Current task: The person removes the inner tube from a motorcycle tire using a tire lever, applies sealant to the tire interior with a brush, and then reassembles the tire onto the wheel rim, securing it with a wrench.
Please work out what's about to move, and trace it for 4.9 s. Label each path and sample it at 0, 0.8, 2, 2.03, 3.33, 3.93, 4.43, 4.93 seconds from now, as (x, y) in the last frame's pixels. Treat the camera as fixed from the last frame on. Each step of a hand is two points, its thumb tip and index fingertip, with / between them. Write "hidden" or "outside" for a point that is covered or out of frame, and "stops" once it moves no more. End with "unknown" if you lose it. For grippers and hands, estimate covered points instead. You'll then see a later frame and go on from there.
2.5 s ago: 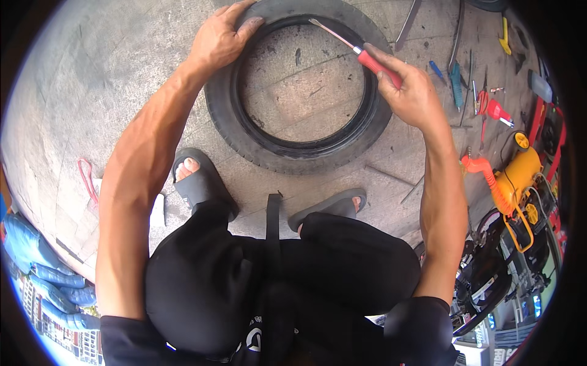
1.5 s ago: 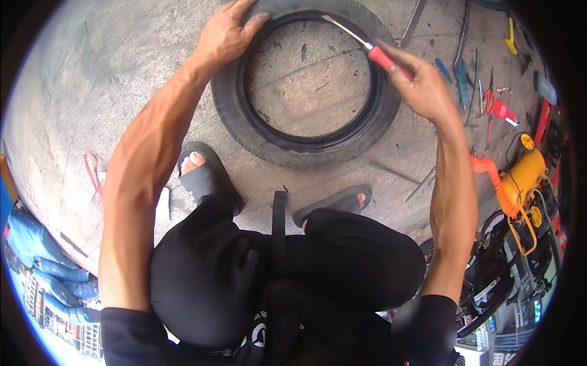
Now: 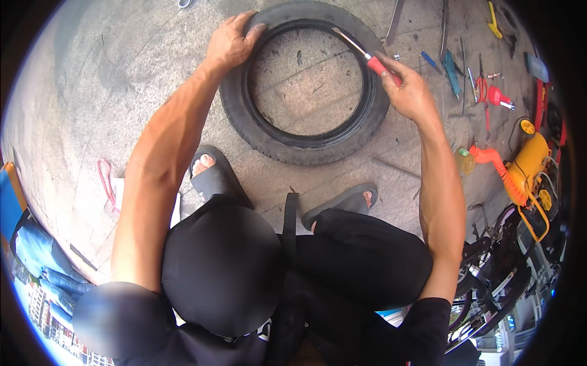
red-handled flathead screwdriver: (371, 60) (387, 79) (390, 107) (391, 108) (390, 116) (384, 104) (385, 119) (378, 106)
left hand: (262, 27)/(253, 11) (251, 88)/(219, 58) (266, 29)/(255, 12) (265, 29)/(254, 12) unknown
right hand: (374, 66)/(370, 46) (395, 96)/(398, 81) (398, 119)/(398, 105) (398, 119)/(398, 105) (393, 127)/(396, 112) (386, 126)/(391, 107) (382, 134)/(390, 113) (373, 128)/(384, 107)

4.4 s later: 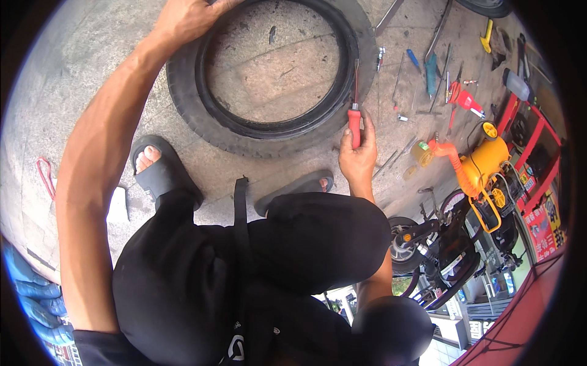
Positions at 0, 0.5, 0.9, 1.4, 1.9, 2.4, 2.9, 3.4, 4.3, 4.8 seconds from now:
red-handled flathead screwdriver: (355, 112) (350, 98) (353, 103) (353, 77) (351, 106) (347, 111) (344, 106) (347, 111) (353, 108) (347, 118)
right hand: (349, 127)/(362, 106) (341, 120)/(356, 99) (344, 116)/(357, 95) (352, 100)/(362, 74) (342, 129)/(356, 109) (335, 123)/(354, 103) (331, 124)/(351, 104) (334, 122)/(352, 105) (345, 129)/(357, 109) (337, 134)/(353, 116)

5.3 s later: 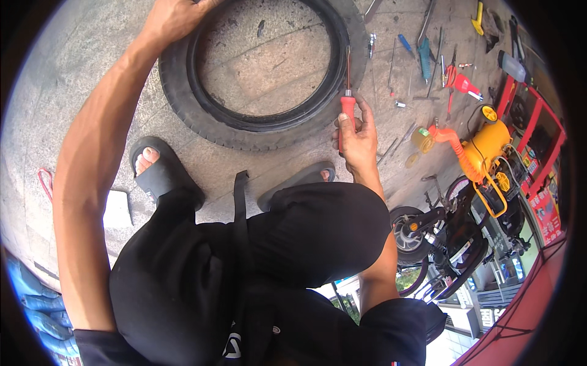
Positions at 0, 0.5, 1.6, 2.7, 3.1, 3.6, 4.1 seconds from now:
red-handled flathead screwdriver: (348, 99) (348, 80) (356, 81) (368, 68) (358, 60) (364, 73) (361, 70)
right hand: (339, 118)/(352, 100) (342, 97)/(352, 76) (352, 90)/(355, 73) (373, 74)/(369, 66) (365, 69)/(360, 61) (363, 76)/(358, 68) (366, 74)/(358, 67)

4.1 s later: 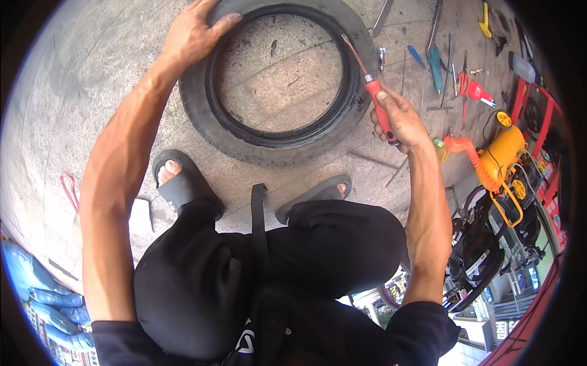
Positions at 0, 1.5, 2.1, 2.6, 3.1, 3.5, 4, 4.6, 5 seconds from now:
red-handled flathead screwdriver: (371, 85) (366, 85) (365, 82) (364, 84) (365, 86) (356, 75) (362, 72) (361, 110) (354, 106)
right hand: (376, 89)/(370, 82) (373, 87)/(364, 83) (370, 86)/(362, 81) (369, 87)/(363, 81) (369, 90)/(363, 84) (365, 84)/(357, 75) (365, 84)/(363, 78) (355, 120)/(362, 105) (347, 115)/(354, 96)

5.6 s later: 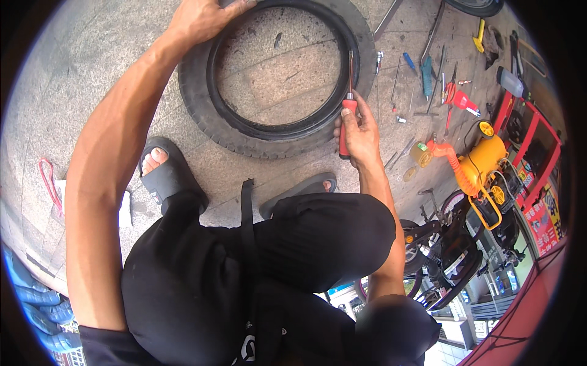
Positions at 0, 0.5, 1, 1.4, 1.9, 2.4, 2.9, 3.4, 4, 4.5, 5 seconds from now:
red-handled flathead screwdriver: (349, 102) (347, 86) (348, 70) (354, 53) (354, 51) (358, 44) (327, 29) (362, 100) (360, 152) (257, 71) (217, 87)
left hand: (248, 3)/outside (249, 4)/outside (250, 5)/outside (248, 7)/outside (248, 5)/outside outside outside outside (167, 70)/(161, 60) (185, 39)/(176, 29) (195, 39)/(180, 30)
right hand: (342, 111)/(349, 93) (342, 93)/(346, 76) (346, 74)/(342, 59) (358, 57)/(352, 44) (363, 60)/(354, 43) (356, 47)/(347, 29) (335, 35)/(321, 19) (367, 117)/(365, 90) (349, 165)/(367, 146) (259, 96)/(266, 63) (211, 109)/(230, 75)

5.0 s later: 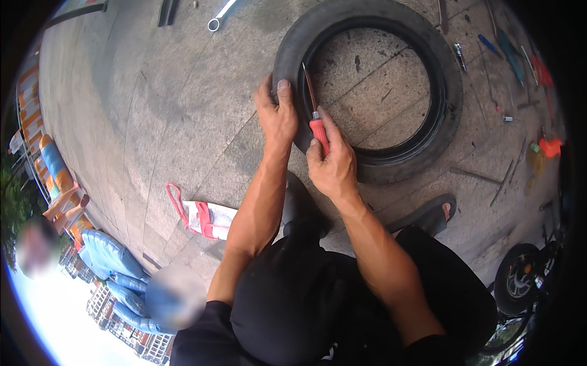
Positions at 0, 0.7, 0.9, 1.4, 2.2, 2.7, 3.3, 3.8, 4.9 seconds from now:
red-handled flathead screwdriver: (316, 121) (319, 121) (318, 121) (313, 119) (321, 146) (334, 157) (350, 140) (345, 136) (348, 142)
left hand: (285, 82)/(271, 75) (286, 84)/(272, 79) (285, 84)/(272, 79) (286, 84)/(272, 78) (275, 81)/(269, 76) stops
right hand: (316, 141)/(325, 108) (318, 141)/(326, 107) (318, 141)/(325, 108) (310, 137)/(317, 104) (321, 164)/(324, 131) (339, 171)/(335, 141) (367, 150)/(350, 129) (359, 151)/(344, 127) (357, 157)/(345, 131)

